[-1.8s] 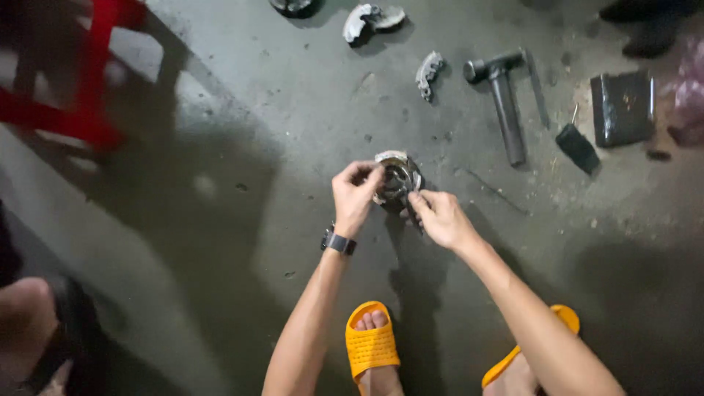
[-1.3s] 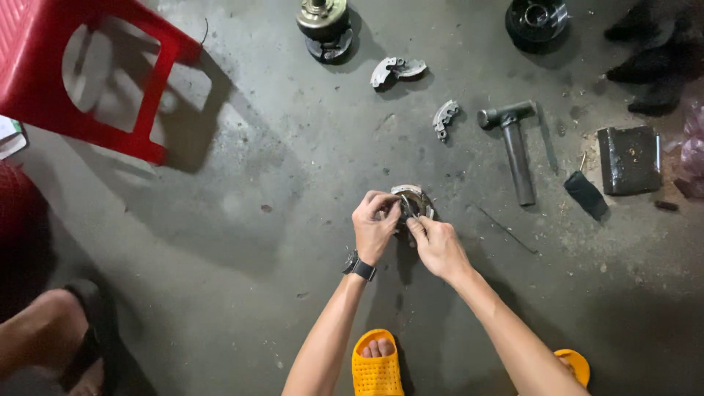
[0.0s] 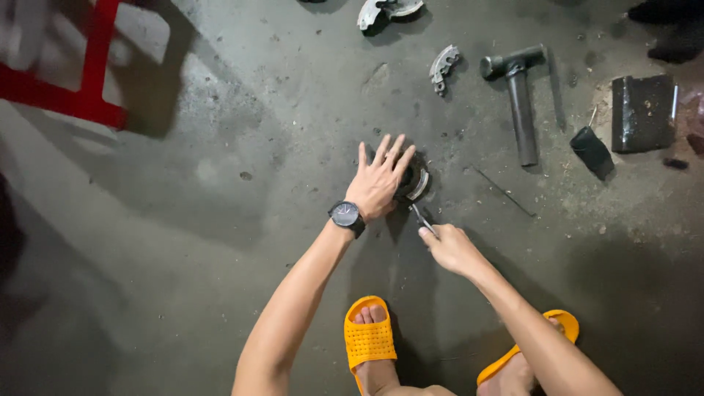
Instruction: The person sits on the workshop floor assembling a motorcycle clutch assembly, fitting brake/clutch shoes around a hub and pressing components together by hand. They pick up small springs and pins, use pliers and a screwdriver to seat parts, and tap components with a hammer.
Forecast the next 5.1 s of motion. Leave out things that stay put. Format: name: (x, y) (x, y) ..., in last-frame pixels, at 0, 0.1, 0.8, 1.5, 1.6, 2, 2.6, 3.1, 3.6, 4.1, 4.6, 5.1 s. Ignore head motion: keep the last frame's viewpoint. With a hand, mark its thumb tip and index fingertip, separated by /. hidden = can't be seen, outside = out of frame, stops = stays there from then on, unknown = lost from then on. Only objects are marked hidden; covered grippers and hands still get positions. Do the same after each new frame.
left hand: (395, 204)/(405, 142) (394, 207)/(410, 144) (407, 201)/(403, 145) (358, 166)/(351, 162) (365, 169)/(358, 166) (393, 180)/(396, 173) (395, 182)/(399, 171) (401, 192)/(400, 187) (402, 195)/(398, 191) (404, 207)/(405, 190) (399, 204)/(405, 189) (392, 213)/(403, 198)
right hand: (424, 225)/(432, 240) (421, 228)/(433, 244) (414, 216)/(426, 228) (414, 216)/(423, 231) (414, 216)/(423, 229) (418, 217)/(425, 227) (415, 220)/(423, 227) (414, 222)/(421, 228) (415, 224)/(422, 228) (418, 221)/(425, 227) (426, 219)/(436, 233) (430, 206)/(436, 220)

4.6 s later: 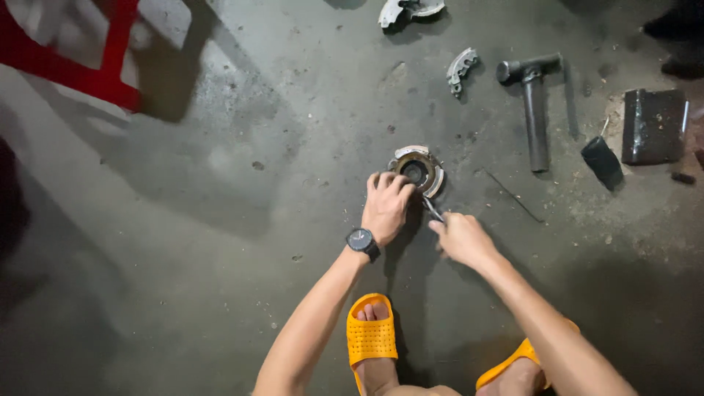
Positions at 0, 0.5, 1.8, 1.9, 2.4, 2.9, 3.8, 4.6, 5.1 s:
metal pliers: (433, 212) (441, 222) (422, 203) (421, 202) (424, 182) (425, 188) (402, 184) (393, 179) (408, 181)
left hand: (404, 201)/(411, 186) (396, 209)/(408, 195) (393, 211)/(408, 196) (393, 211)/(407, 197) (373, 175)/(373, 161) (369, 135)/(374, 123) (375, 165)/(378, 158) (387, 178)/(381, 172) (375, 174)/(373, 166)
right hand: (430, 217)/(438, 231) (435, 205)/(440, 218) (429, 212)/(435, 218) (426, 210)/(434, 213) (421, 192)/(427, 189) (416, 196)/(422, 195) (404, 190)/(403, 202) (394, 188)/(404, 202) (408, 185)/(410, 192)

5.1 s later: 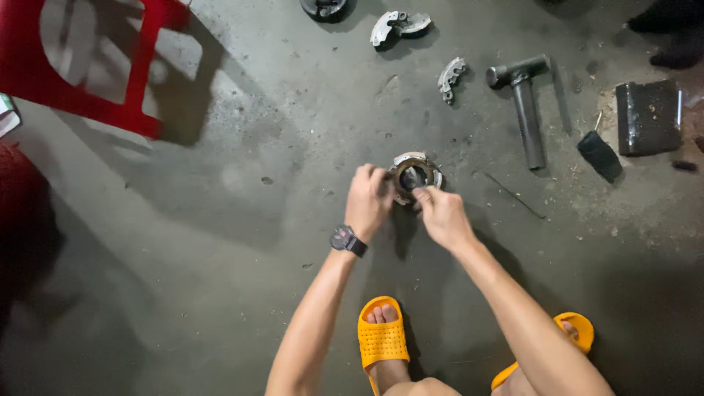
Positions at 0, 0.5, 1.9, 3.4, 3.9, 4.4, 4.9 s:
round clutch assembly: (415, 178) (422, 181) (423, 167) (420, 168) (420, 167) (421, 167) (427, 171)
metal pliers: (418, 185) (480, 184) (436, 199) (434, 204) (433, 205) (437, 204) (457, 215)
left hand: (386, 180)/(383, 172) (432, 195)/(402, 150) (417, 192)/(422, 139) (418, 184)/(416, 179) (418, 184)/(414, 182) (419, 197)/(419, 179) (412, 204)/(420, 189)
right hand: (418, 189)/(421, 196) (480, 186)/(477, 194) (435, 210)/(444, 221) (427, 211)/(435, 218) (426, 212)/(435, 218) (431, 210)/(438, 220) (454, 204)/(453, 213)

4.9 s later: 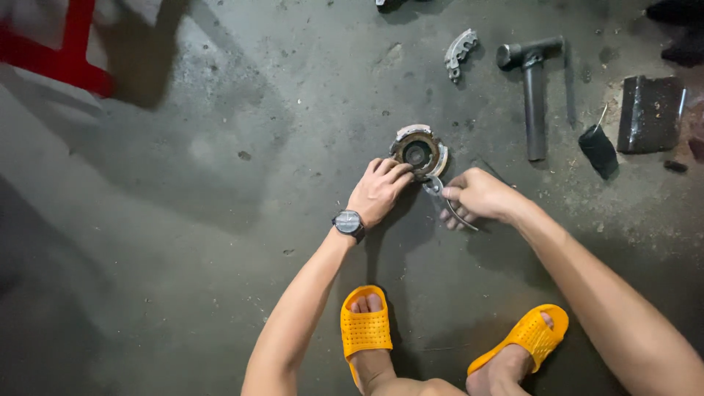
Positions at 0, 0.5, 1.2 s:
right hand: (444, 189)/(441, 198) (435, 179)/(439, 194) (428, 183)/(437, 201)

